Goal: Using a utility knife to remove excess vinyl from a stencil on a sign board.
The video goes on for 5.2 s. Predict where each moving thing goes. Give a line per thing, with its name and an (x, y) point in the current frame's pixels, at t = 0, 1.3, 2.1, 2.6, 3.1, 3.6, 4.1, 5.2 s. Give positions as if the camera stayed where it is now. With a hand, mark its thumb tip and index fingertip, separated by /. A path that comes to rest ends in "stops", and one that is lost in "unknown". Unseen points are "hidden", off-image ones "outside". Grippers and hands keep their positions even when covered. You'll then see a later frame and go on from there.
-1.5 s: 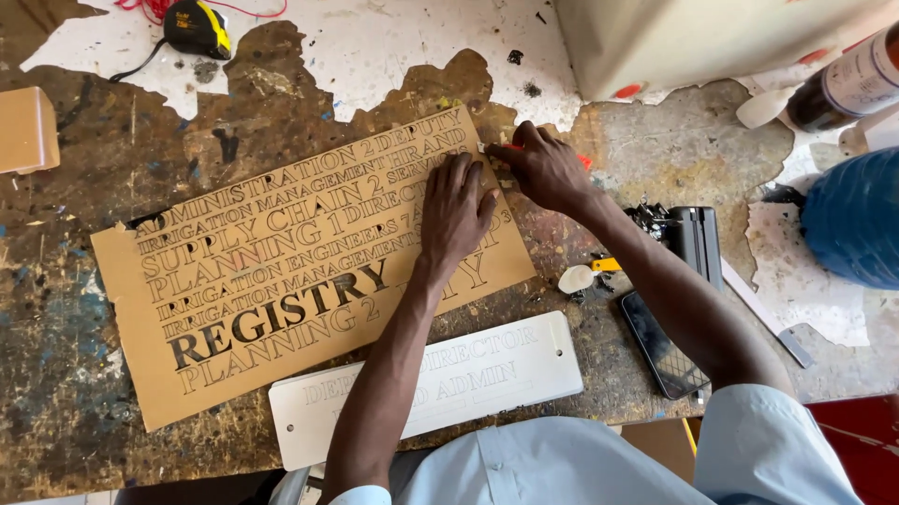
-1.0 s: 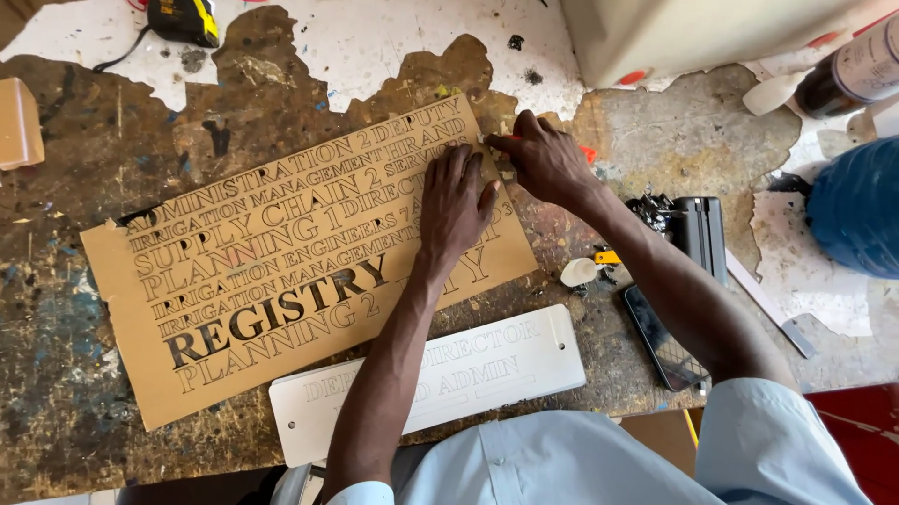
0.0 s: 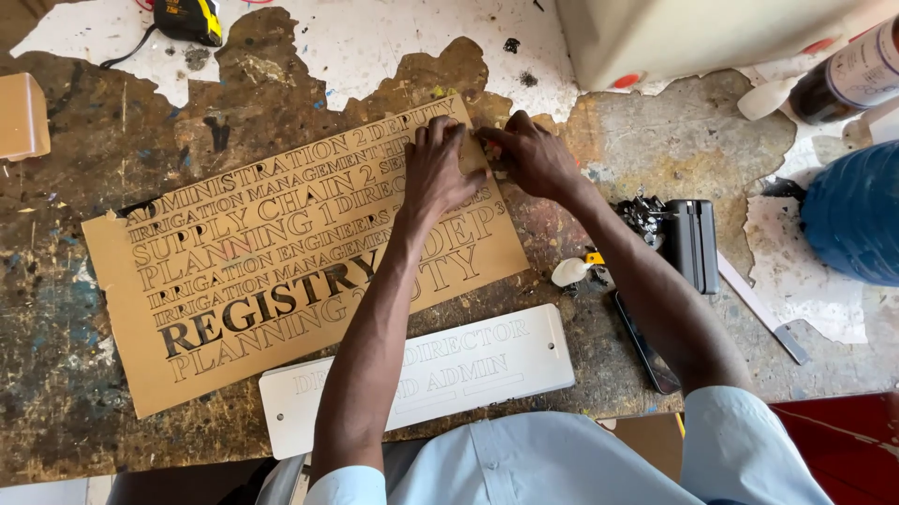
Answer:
orange utility knife: (508, 146) (499, 136) (501, 144) (503, 155) (501, 158) (503, 159) (503, 157) (490, 135)
strip of tan vinyl scrap: hidden (450, 105) (424, 109) (375, 102) (360, 127) (333, 134) (318, 139) (317, 142)
left hand: (485, 174)/(464, 130) (442, 111)/(443, 113) (404, 111)/(412, 106) (360, 115)/(361, 109) (328, 125)/(331, 120) (303, 149)/(302, 147) (287, 159)/(288, 157) (274, 155)/(272, 147)
right hand: (499, 150)/(476, 136) (495, 164)/(485, 112) (493, 170)/(481, 120) (483, 173)/(473, 140) (482, 175)/(475, 147) (492, 174)/(476, 150) (485, 175)/(479, 148) (458, 133)/(458, 86)

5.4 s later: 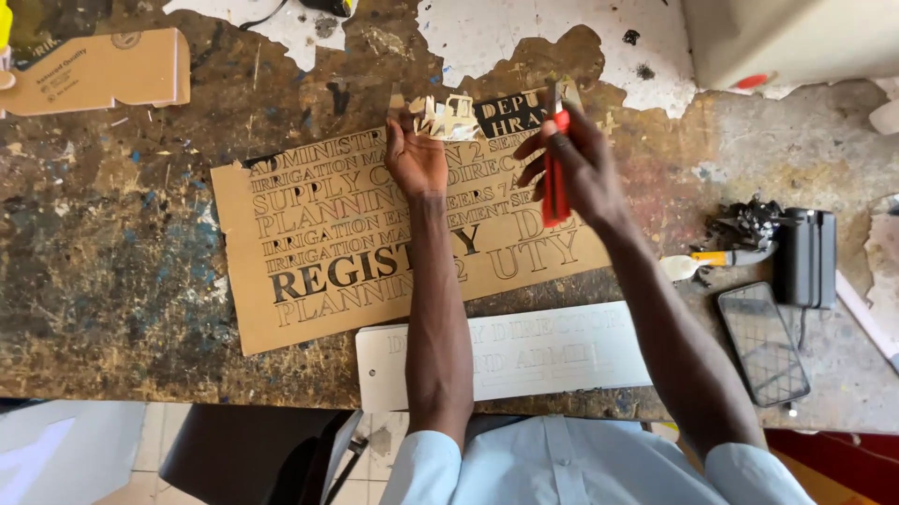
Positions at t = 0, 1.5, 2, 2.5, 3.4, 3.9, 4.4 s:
orange utility knife: (555, 160) (534, 175) (543, 173) (544, 175) (545, 174) (597, 136) (635, 148)
strip of tan vinyl scrap: (435, 118) (449, 112) (456, 116) (427, 125) (400, 157) (401, 159) (414, 144)
left hand: (388, 119)/(388, 110) (440, 116)/(424, 96) (462, 135)/(466, 98) (472, 140)/(500, 104) (478, 137)/(463, 121) (477, 141)/(469, 116) (474, 122)/(471, 94)
right hand: (551, 126)/(545, 99) (537, 146)/(527, 134) (540, 157)/(543, 120) (543, 153)/(543, 129) (552, 148)/(554, 123) (588, 139)/(604, 98) (564, 154)/(602, 102)

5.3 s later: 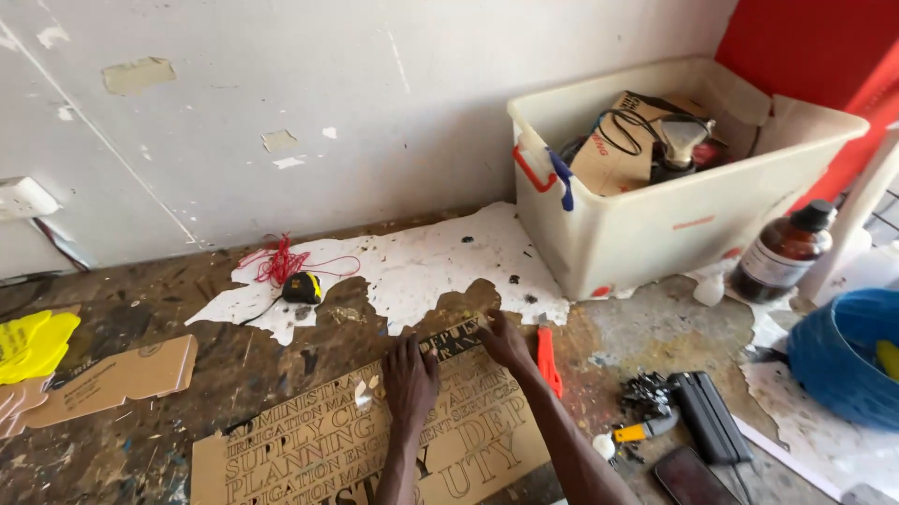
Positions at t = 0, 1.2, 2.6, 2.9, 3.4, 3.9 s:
strip of tan vinyl scrap: (365, 390) hidden (396, 383) stops
left hand: (432, 351)/(416, 337) (422, 338)/(425, 337) (424, 357)/(427, 361) (425, 352)/(426, 360) (426, 359)/(427, 358) (422, 362)/(425, 348)
right hand: (477, 328)/(484, 316) (489, 319)/(483, 315) (467, 342)/(471, 336) (464, 341)/(469, 335) (461, 342)/(465, 337) (457, 346)/(462, 341)

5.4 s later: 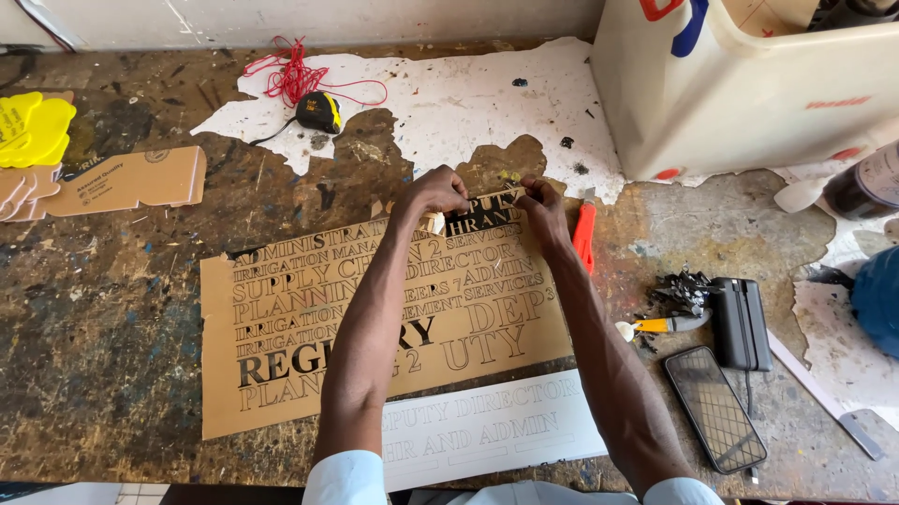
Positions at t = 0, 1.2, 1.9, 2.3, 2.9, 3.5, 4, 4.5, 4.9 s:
left hand: (466, 208)/(466, 204) (459, 211)/(467, 195) (461, 212)/(456, 220) stops
right hand: (512, 203)/(520, 183) (514, 201)/(526, 187) (513, 205)/(511, 199) (513, 207)/(512, 200) (514, 206)/(511, 200) (513, 202)/(509, 195) (513, 200)/(509, 195) (526, 209)/(527, 192) (559, 235)/(568, 216)

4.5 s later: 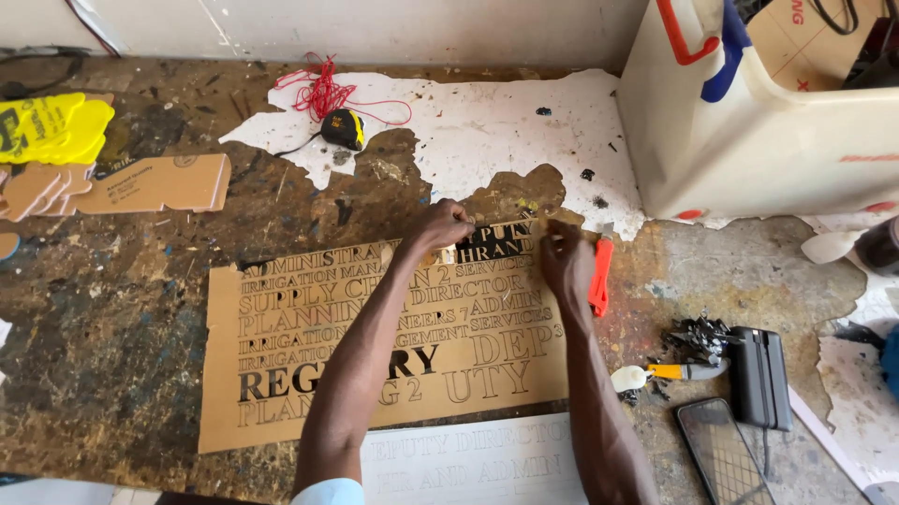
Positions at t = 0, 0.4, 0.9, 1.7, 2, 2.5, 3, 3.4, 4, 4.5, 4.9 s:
orange utility knife: (601, 274) (600, 265) (489, 285) (475, 289) (476, 281) (526, 256) (519, 249) (496, 248) (483, 258) stops
left hand: (469, 232)/(467, 239) (466, 228)/(467, 241) (473, 216)/(476, 238) (480, 207)/(482, 234) (480, 218)/(482, 235) (481, 220)/(484, 233) (477, 220)/(480, 234) (479, 219)/(480, 232) (481, 239)/(481, 240) (476, 233)/(482, 235) (477, 232)/(484, 231)
right hand: (543, 243)/(545, 226) (574, 271)/(585, 252) (495, 279)/(483, 252) (481, 272)/(471, 249) (494, 262)/(485, 251) (528, 270)/(532, 229) (508, 250)/(529, 217) (500, 261)/(502, 229) (483, 265)/(487, 243) stops

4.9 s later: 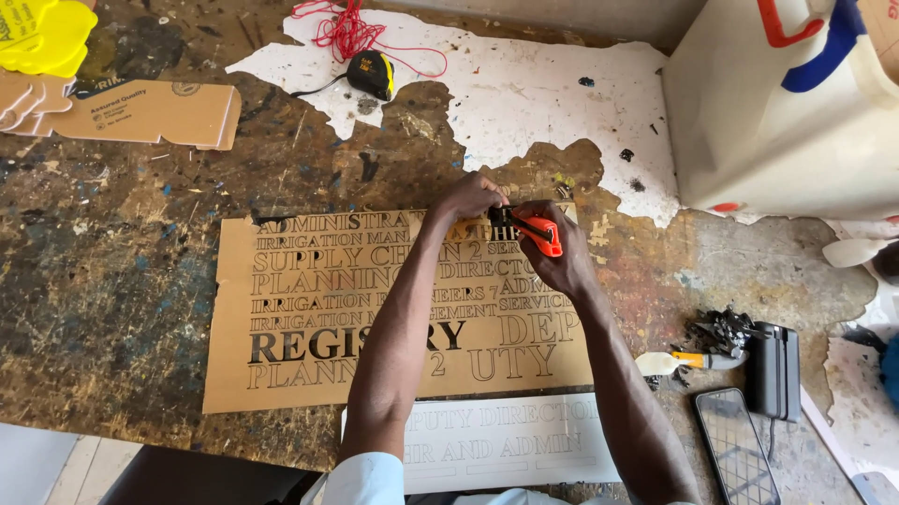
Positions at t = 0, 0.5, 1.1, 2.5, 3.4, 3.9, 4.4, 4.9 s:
orange utility knife: (538, 233) (540, 234) (545, 240) (619, 229) stops
left hand: (505, 202)/(511, 202) (502, 206)/(511, 202) (506, 203)/(506, 203) (518, 209)/(516, 214) (510, 211)/(505, 214) (498, 213)/(497, 216) (501, 207)/(495, 213) (513, 210)/(504, 219)
right hand: (522, 236)/(523, 216) (523, 237)/(523, 217) (523, 240)/(524, 218) (616, 233)/(620, 213) stops

